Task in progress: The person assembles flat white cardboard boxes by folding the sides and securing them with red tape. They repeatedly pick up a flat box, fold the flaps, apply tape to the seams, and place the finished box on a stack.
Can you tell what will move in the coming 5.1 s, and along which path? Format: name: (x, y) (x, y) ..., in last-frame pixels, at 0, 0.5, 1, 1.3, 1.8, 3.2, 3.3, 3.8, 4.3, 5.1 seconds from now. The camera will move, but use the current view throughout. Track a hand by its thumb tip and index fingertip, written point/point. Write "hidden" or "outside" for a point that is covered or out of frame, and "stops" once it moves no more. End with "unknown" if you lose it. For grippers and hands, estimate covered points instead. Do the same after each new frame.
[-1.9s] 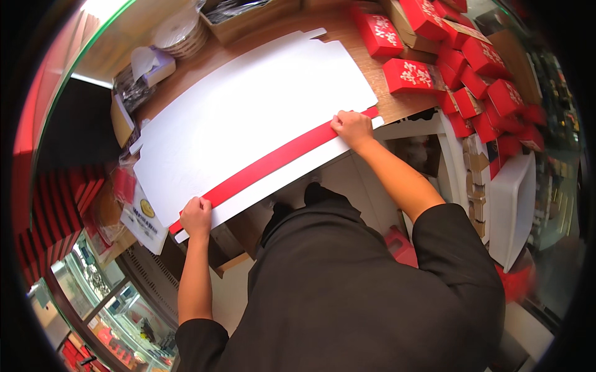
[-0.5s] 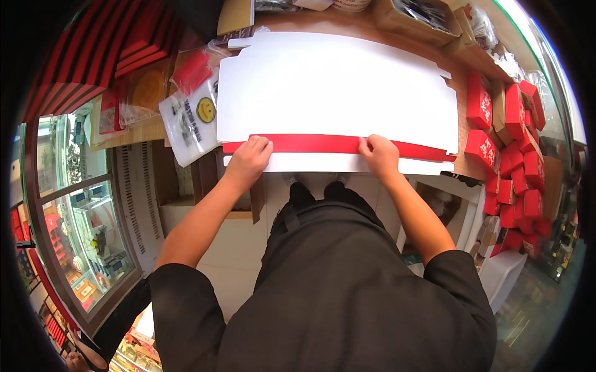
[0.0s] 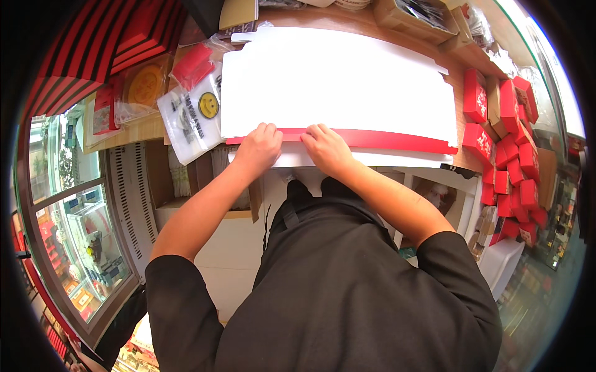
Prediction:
white and red cardboard box blank: (340, 90) (341, 88) (346, 89) (354, 90) (365, 93) (372, 92) (363, 91) (350, 86) (343, 86) (352, 88)
left hand: (272, 146)/(274, 140) (282, 136)/(278, 134) (305, 133)/(296, 132) (334, 136)/(326, 133) (360, 139)/(355, 136) (379, 135)/(370, 136) (381, 137)/(371, 136) (296, 138)/(284, 136) (286, 134)/(272, 134) (306, 127)/(291, 102)
right hand: (310, 146)/(308, 141) (325, 143)/(319, 136) (354, 145)/(350, 137) (354, 144)/(351, 139) (376, 144)/(376, 141) (411, 143)/(418, 143) (411, 140)/(417, 141) (406, 148)/(407, 139) (330, 133)/(336, 133) (365, 137)/(376, 137)

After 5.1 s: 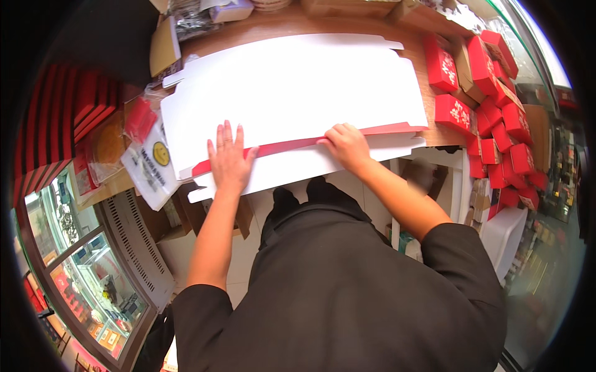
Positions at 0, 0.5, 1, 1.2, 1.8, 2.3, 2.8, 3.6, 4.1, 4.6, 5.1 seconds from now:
white and red cardboard box blank: (292, 96) (310, 93) (311, 92) (312, 96) (308, 95) (302, 95) (299, 94) (287, 95) (294, 98) (293, 97) (300, 93)
right hand: (318, 143)/(330, 140) (341, 139)/(354, 137) (370, 134)/(384, 132) (373, 134)/(384, 134) (381, 125)/(401, 101) (380, 123)/(396, 107) (299, 136)/(310, 108) (369, 117)/(380, 95) (370, 121)/(383, 98) (372, 121)/(388, 96) (404, 104)/(393, 96)

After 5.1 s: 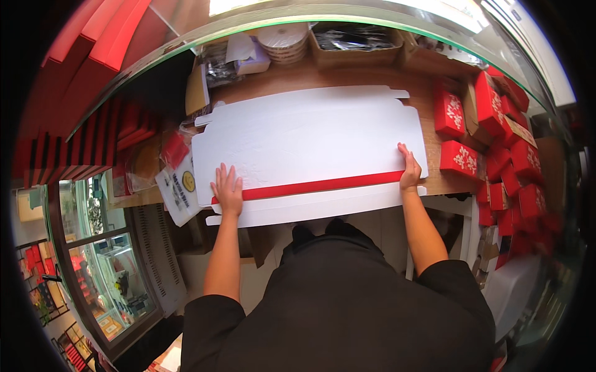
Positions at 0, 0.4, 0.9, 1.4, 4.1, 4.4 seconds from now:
white and red cardboard box blank: (309, 142) (317, 141) (346, 144) (314, 128) (451, 261) (451, 261)
left hand: (239, 180)/(231, 168) (286, 199)/(284, 183) (298, 203)/(304, 190) (292, 169)/(298, 158) unknown
right hand: (408, 152)/(399, 145) (416, 143)/(421, 138) (459, 141)/(455, 139) (374, 198)/(371, 198) unknown

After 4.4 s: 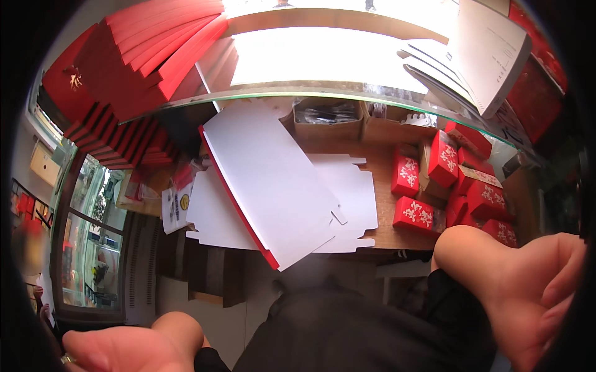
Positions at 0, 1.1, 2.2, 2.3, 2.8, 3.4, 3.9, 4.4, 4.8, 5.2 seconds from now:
white and red cardboard box blank: (270, 182) (262, 187) (257, 177) (258, 178) (257, 178) (257, 175) (255, 170) (255, 173) (263, 174) (301, 197)

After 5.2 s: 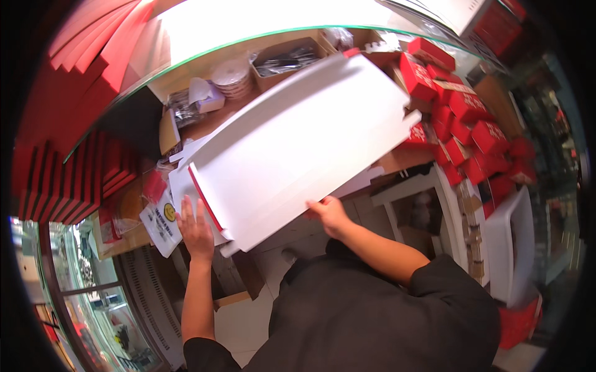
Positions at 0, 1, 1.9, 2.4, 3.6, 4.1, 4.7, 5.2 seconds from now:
white and red cardboard box blank: (300, 149) (271, 159) (256, 168) (256, 167) (266, 160) (273, 157) (269, 158) (267, 155)
left hand: (204, 220)/(204, 203) (240, 231)/(236, 218) (219, 232)/(207, 218) (228, 234)/(223, 224) (226, 219)/(222, 217) (224, 217)/(220, 215) (238, 203)/(224, 200) (257, 196)/(251, 200)
right hand: (307, 199)/(304, 200) (291, 209)/(282, 198) (294, 204)/(286, 193) (292, 204)/(286, 197) (314, 185)/(313, 184) (341, 171)/(343, 170) (341, 162)/(339, 153) (264, 194)/(274, 197)

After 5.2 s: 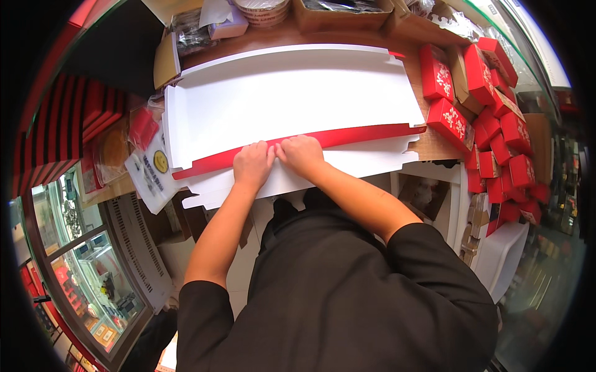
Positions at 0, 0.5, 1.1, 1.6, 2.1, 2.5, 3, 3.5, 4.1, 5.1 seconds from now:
white and red cardboard box blank: (292, 102) (291, 102) (289, 103) (275, 99) (273, 100) (271, 104) (272, 103) (278, 105) (291, 100) (308, 102)
left hand: (271, 150)/(262, 153) (245, 153)/(241, 158) (219, 159)/(215, 164) (212, 172)/(212, 164) (216, 167)/(215, 164) (219, 168)/(216, 165) (221, 165)/(218, 163) (232, 163)/(225, 159) (279, 150)/(271, 149) (320, 137)/(311, 140)
right hand: (279, 148)/(290, 154) (335, 133)/(338, 137) (402, 123)/(405, 129) (382, 122)/(378, 127) (248, 161)/(245, 156) (248, 162)/(248, 159) (247, 163)/(246, 160) (287, 152)/(284, 149) (308, 143)/(313, 142) (373, 133)/(384, 132)

